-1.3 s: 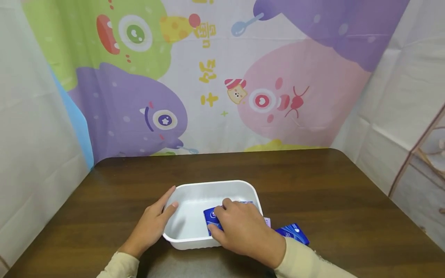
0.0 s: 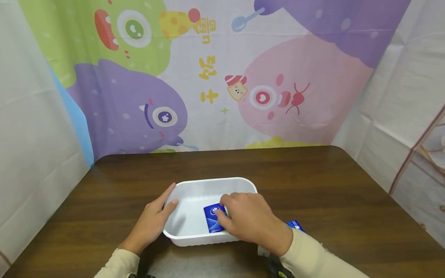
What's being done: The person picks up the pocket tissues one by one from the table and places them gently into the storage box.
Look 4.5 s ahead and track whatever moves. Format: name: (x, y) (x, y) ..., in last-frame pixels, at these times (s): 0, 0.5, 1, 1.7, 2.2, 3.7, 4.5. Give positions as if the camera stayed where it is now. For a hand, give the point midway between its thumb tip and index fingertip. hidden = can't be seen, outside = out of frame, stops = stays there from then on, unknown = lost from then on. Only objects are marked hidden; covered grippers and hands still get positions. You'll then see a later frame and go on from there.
right hand: (218, 206) (226, 202) (229, 200) (233, 201) (234, 202) (250, 201) (258, 202)

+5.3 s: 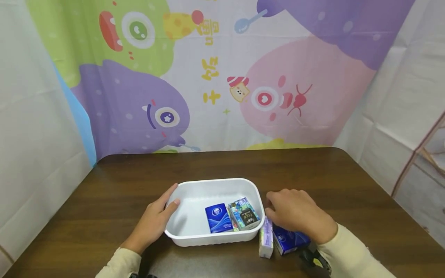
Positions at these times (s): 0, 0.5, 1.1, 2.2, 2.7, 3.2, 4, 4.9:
purple pocket tissue pack: (266, 237) (266, 237) (266, 237) (266, 236) (265, 236) (265, 236) (265, 232) (271, 221)
right hand: (266, 206) (262, 211) (262, 216) (264, 222) (260, 220) (261, 221) (260, 218) (263, 205)

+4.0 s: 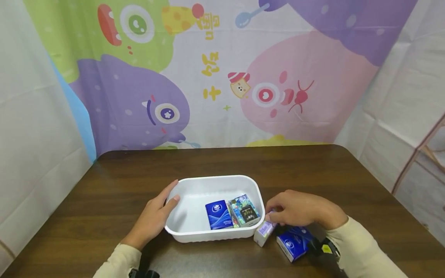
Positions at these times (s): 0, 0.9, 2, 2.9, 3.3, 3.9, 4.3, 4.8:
purple pocket tissue pack: (266, 229) (271, 218) (273, 195) (273, 174) (271, 170) (266, 169) (261, 170) (249, 177)
right hand: (261, 215) (263, 202) (268, 183) (274, 170) (272, 168) (269, 167) (265, 169) (254, 176)

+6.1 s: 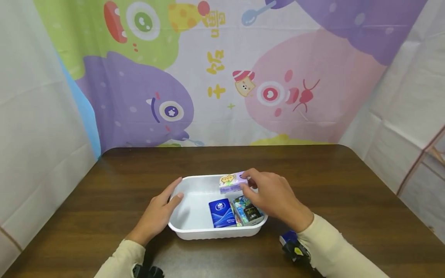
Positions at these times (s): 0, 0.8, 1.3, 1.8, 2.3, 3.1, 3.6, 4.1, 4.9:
purple pocket tissue pack: (234, 182) (228, 184) (227, 187) (225, 187) (223, 187) (224, 186) (227, 188) (238, 190) (238, 190)
right hand: (239, 181) (233, 183) (230, 186) (228, 187) (227, 186) (226, 186) (227, 183) (235, 183) (238, 185)

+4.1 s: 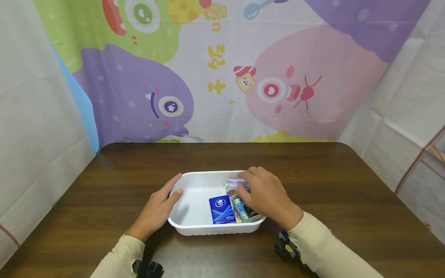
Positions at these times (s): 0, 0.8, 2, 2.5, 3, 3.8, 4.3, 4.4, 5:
blue pocket tissue pack: (284, 235) (284, 235) (284, 235) (284, 235) (284, 235) (284, 235) (284, 235) (284, 235) (294, 247)
right hand: (235, 180) (238, 182) (257, 192) (267, 203) (270, 218) (272, 232) (277, 226) (279, 226) (274, 221)

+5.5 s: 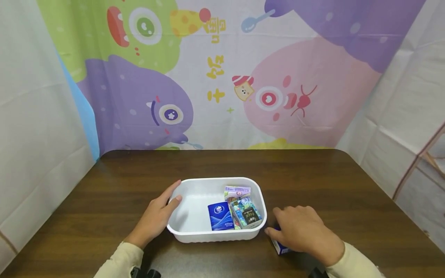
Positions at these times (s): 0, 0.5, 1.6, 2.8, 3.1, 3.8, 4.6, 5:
blue pocket tissue pack: (282, 242) (280, 237) (274, 232) (275, 228) (275, 226) (275, 221) (277, 224) (279, 224)
right hand: (268, 222) (268, 217) (265, 217) (268, 215) (268, 211) (268, 202) stops

